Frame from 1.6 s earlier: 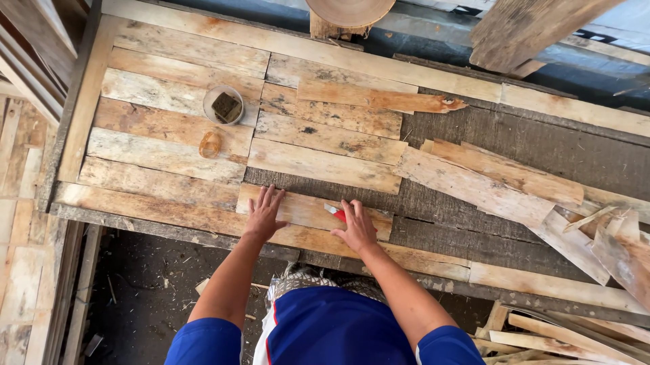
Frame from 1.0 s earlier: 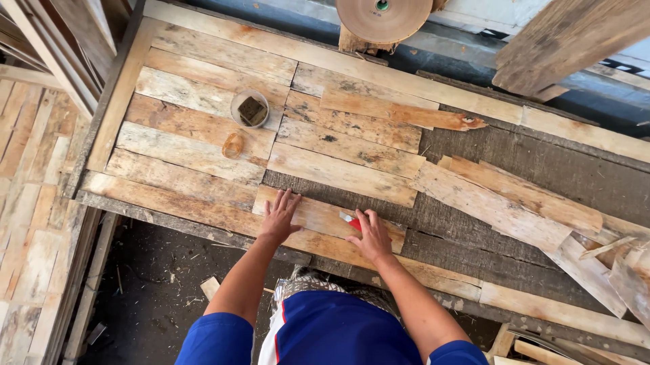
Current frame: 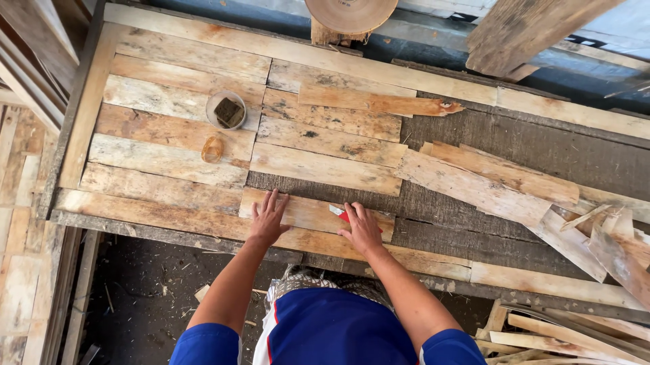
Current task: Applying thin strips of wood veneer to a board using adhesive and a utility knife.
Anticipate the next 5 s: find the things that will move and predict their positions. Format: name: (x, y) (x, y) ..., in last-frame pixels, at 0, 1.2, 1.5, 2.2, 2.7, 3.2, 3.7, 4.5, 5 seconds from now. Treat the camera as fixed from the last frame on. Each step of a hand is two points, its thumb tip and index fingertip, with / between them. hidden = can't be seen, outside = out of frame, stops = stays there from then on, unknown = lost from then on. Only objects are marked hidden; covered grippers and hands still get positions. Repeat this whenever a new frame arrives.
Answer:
red utility knife: (342, 215) (356, 189) (373, 135) (391, 90) (395, 97) (369, 162) (356, 197) (341, 196) (338, 194)
orange veneer strip with a jagged tip: (377, 102) (377, 102) (377, 102) (373, 97) (374, 104) (354, 161) (342, 194) (331, 193) (328, 192)
left hand: (291, 229)/(287, 193) (301, 176)/(296, 177) (312, 134)/(311, 133) (307, 87)/(294, 72) (297, 94)/(298, 91) (273, 148)/(272, 140) (269, 183)/(259, 176) (290, 205)/(277, 184) (292, 205)/(275, 183)
right hand: (338, 233)/(348, 203) (347, 195)/(358, 184) (370, 139)/(375, 128) (393, 100)/(397, 81) (398, 107)/(404, 93) (371, 169)/(378, 150) (352, 208)/(354, 184) (338, 209)/(341, 182) (336, 207)/(340, 182)

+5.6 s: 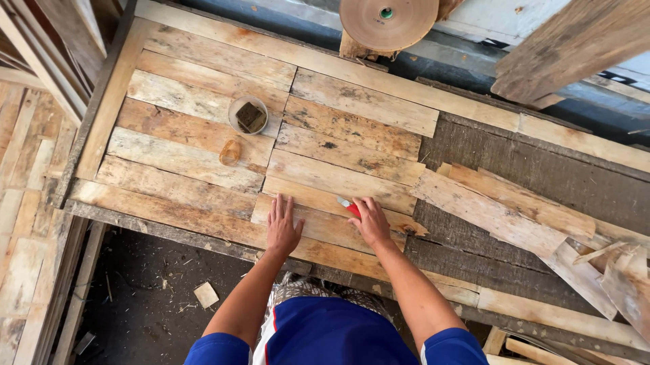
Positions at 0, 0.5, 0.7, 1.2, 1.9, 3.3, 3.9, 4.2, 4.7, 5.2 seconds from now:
red utility knife: (351, 209) (352, 207) (353, 206) (352, 207) (353, 206) (320, 207) (293, 199) (283, 197) stops
left hand: (303, 220)/(289, 196) (303, 220)/(290, 196) (303, 220)/(290, 195) (302, 220)/(289, 196) (302, 220)/(289, 195) (270, 194)/(277, 185) (271, 184)/(274, 184) (271, 187)/(270, 186) (271, 182)/(270, 184) (270, 181)/(272, 183)
right hand: (349, 222)/(355, 197) (349, 221)/(355, 197) (348, 222)/(356, 197) (349, 220)/(356, 197) (349, 220)/(356, 196) (325, 212)/(325, 201) (297, 205)/(292, 193) (290, 203)/(282, 190) stops

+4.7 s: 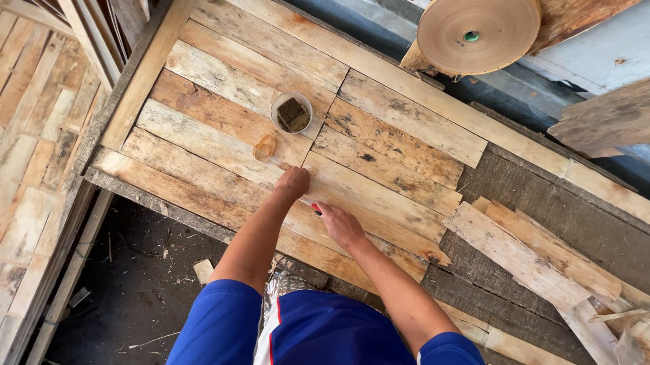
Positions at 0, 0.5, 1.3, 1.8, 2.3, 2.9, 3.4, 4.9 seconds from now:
red utility knife: (317, 208) (317, 210) (315, 209) (315, 209) (318, 210) (322, 214) (321, 213) (333, 218)
right hand: (324, 215)/(318, 201) (327, 216)/(317, 202) (324, 216)/(317, 202) (325, 217)/(316, 203) (330, 218)/(321, 206) (334, 222)/(322, 208) (334, 222)/(322, 207) (343, 228)/(334, 211)

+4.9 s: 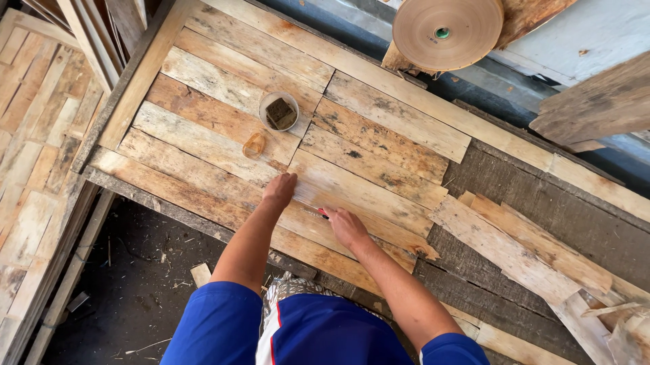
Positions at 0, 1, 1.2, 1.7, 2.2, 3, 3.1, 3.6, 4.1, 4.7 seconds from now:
red utility knife: (323, 212) (339, 221) (341, 222) (341, 222) (341, 222) (353, 227) (356, 229) (369, 233) (375, 228) (369, 215)
left hand: (289, 184)/(290, 182) (293, 192)/(295, 186) (312, 205)/(313, 195) (308, 217)/(319, 201) (308, 216)/(318, 201) (312, 216)/(319, 201) (312, 216)/(319, 201) (313, 217)/(318, 201) (317, 214)/(316, 201) (313, 209)/(317, 208)
right hand: (333, 221)/(324, 205) (350, 229)/(340, 216) (354, 228)/(343, 216) (354, 229)/(342, 215) (352, 230)/(341, 215) (365, 235)/(354, 221) (366, 235)/(357, 222) (378, 242)/(369, 227) (378, 237)/(374, 223) (372, 224)/(371, 213)

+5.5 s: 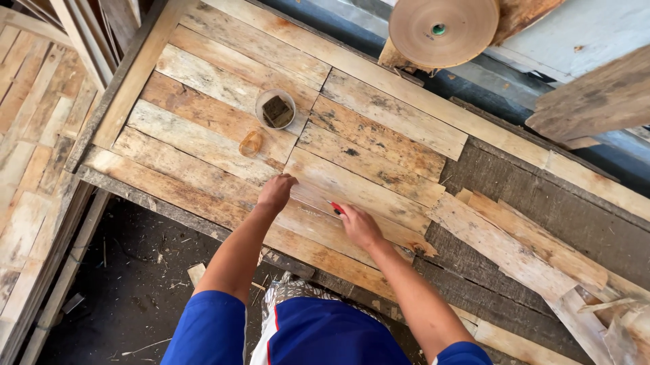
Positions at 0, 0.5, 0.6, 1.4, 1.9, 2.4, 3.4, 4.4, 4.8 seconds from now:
red utility knife: (336, 208) (303, 201) (302, 202) (299, 202) (305, 204) (316, 209) (341, 219) (331, 216) (335, 217)
left hand: (285, 184)/(296, 181) (285, 182)/(294, 184) (285, 181)/(294, 184) (288, 185)/(295, 184) (284, 186)/(296, 181) (284, 186)/(295, 182) (297, 193)/(296, 180) (298, 202)/(294, 179) (297, 201)/(293, 179)
right hand: (343, 214)/(340, 208) (309, 208)/(304, 198) (308, 209)/(303, 201) (309, 206)/(303, 199) (315, 211)/(309, 203) (324, 215)/(318, 208) (349, 227)/(342, 214) (340, 222)/(334, 211) (346, 222)/(338, 210)

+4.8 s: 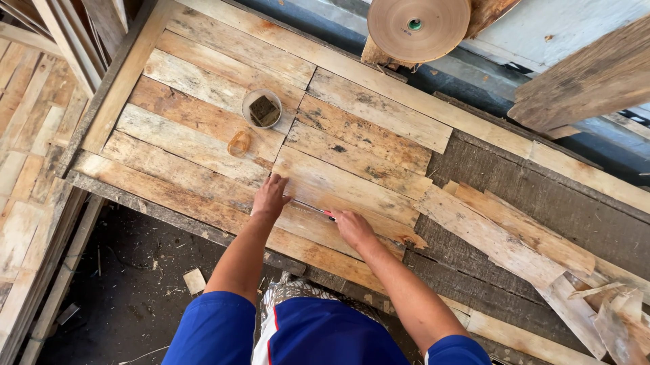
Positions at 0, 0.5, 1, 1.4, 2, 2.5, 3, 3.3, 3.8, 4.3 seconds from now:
red utility knife: (329, 214) (337, 217) (354, 226) (337, 217) (326, 215) (359, 193) (416, 159) (429, 134) (451, 106) (432, 160)
thin veneer sliver: hidden hidden hidden hidden (301, 205) (331, 187) (393, 142) (416, 125) (455, 81) hidden
left hand: (291, 200)/(287, 179) (291, 200)/(287, 179) (291, 201)/(287, 180) (291, 204)/(288, 180) (286, 184)/(288, 181) (319, 168)/(316, 172) (369, 134)/(369, 134) (401, 113)/(393, 108) (392, 119)/(388, 120) (358, 162)/(356, 161)
right hand: (340, 219)/(332, 207) (346, 225)/(339, 214) (362, 232)/(356, 223) (335, 226)/(343, 223) (327, 220)/(332, 214) (357, 201)/(363, 201) (414, 147)/(413, 149) (428, 123)/(423, 126) (456, 97)/(454, 93) (430, 151)/(427, 152)

